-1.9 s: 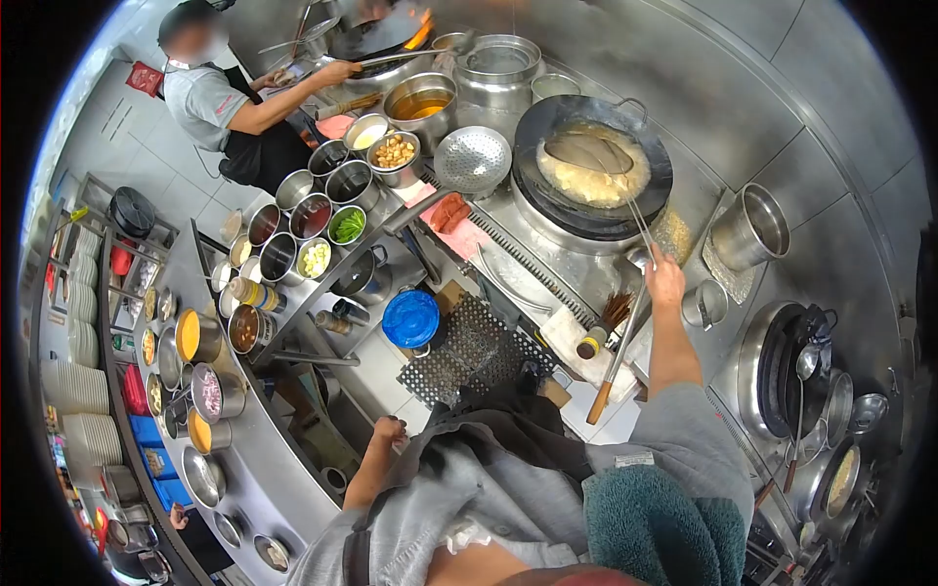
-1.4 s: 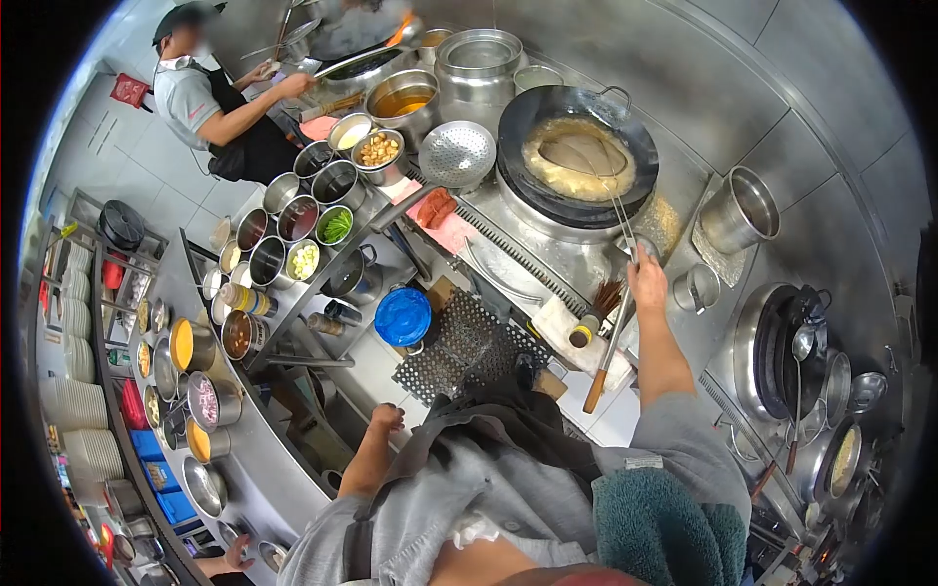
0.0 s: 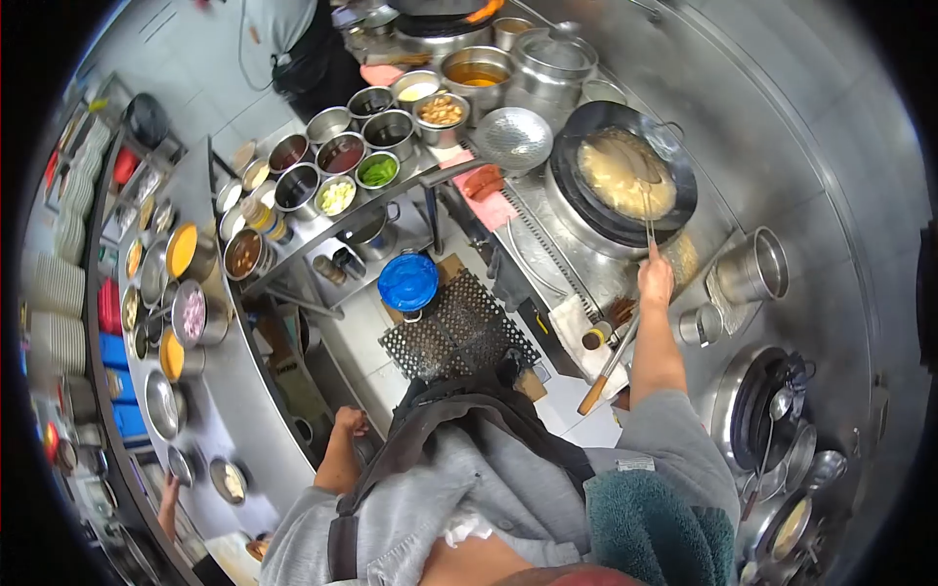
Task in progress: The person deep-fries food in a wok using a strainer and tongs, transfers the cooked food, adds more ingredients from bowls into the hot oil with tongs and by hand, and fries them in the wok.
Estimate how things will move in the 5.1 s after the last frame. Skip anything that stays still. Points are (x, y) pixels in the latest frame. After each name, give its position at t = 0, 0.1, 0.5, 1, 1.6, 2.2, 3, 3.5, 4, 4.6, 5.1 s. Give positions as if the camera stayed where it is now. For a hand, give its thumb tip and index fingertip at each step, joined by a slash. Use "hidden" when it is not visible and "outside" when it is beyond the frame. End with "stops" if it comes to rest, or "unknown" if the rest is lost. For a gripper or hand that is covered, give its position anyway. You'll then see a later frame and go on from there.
long-handled wire mesh strainer: (630, 161) (629, 161) (640, 180) (643, 167) (630, 146) (624, 141) (584, 121) (687, 172) (666, 156) (633, 177) (630, 173)
left hand: (363, 413)/(366, 413) (368, 406)/(371, 409) (386, 390)/(387, 394) (394, 386)/(394, 390) (395, 387)/(395, 392) (396, 378)/(394, 383) (396, 386)/(394, 390) (395, 390)/(394, 393) (398, 379)/(397, 383) (400, 385)/(397, 390) (395, 385)/(395, 391)
right hand: (649, 263)/(654, 244) (658, 269)/(662, 249) (680, 290)/(683, 270) (680, 285)/(683, 265) (618, 229)/(614, 224) (619, 225)/(615, 221) (614, 261)/(614, 244) (676, 267)/(680, 256) (674, 255)/(677, 239) (664, 296)/(672, 276) (660, 287)/(665, 265)

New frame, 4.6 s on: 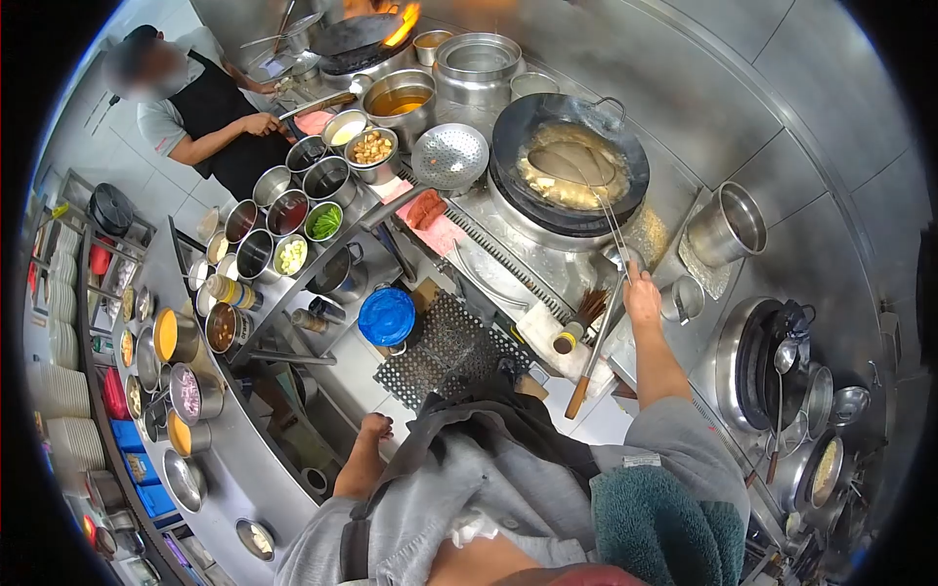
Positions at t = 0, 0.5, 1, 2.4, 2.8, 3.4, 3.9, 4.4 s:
small steel bowl: (255, 539) (255, 539) (255, 539) (233, 442) (307, 332) (519, 116) (566, 73) (400, 182)
bunch of white food slices: (261, 541) (261, 541) (261, 541) (237, 444) (312, 337) (513, 123) (571, 119) hidden
left hand: (392, 421)/(390, 427) (387, 422)/(389, 428) (310, 442)/(309, 436) (248, 461)/(246, 469) (296, 364)/(289, 362) (493, 121)/(485, 122) (550, 95)/(549, 89) (372, 215)/(373, 210)
right hand: (630, 283)/(634, 260) (623, 275)/(624, 251) (448, 385)/(441, 380) (470, 339)/(468, 331) (511, 293)/(510, 284) (630, 260)/(632, 241) (625, 266)/(628, 248) (607, 265)/(612, 250)

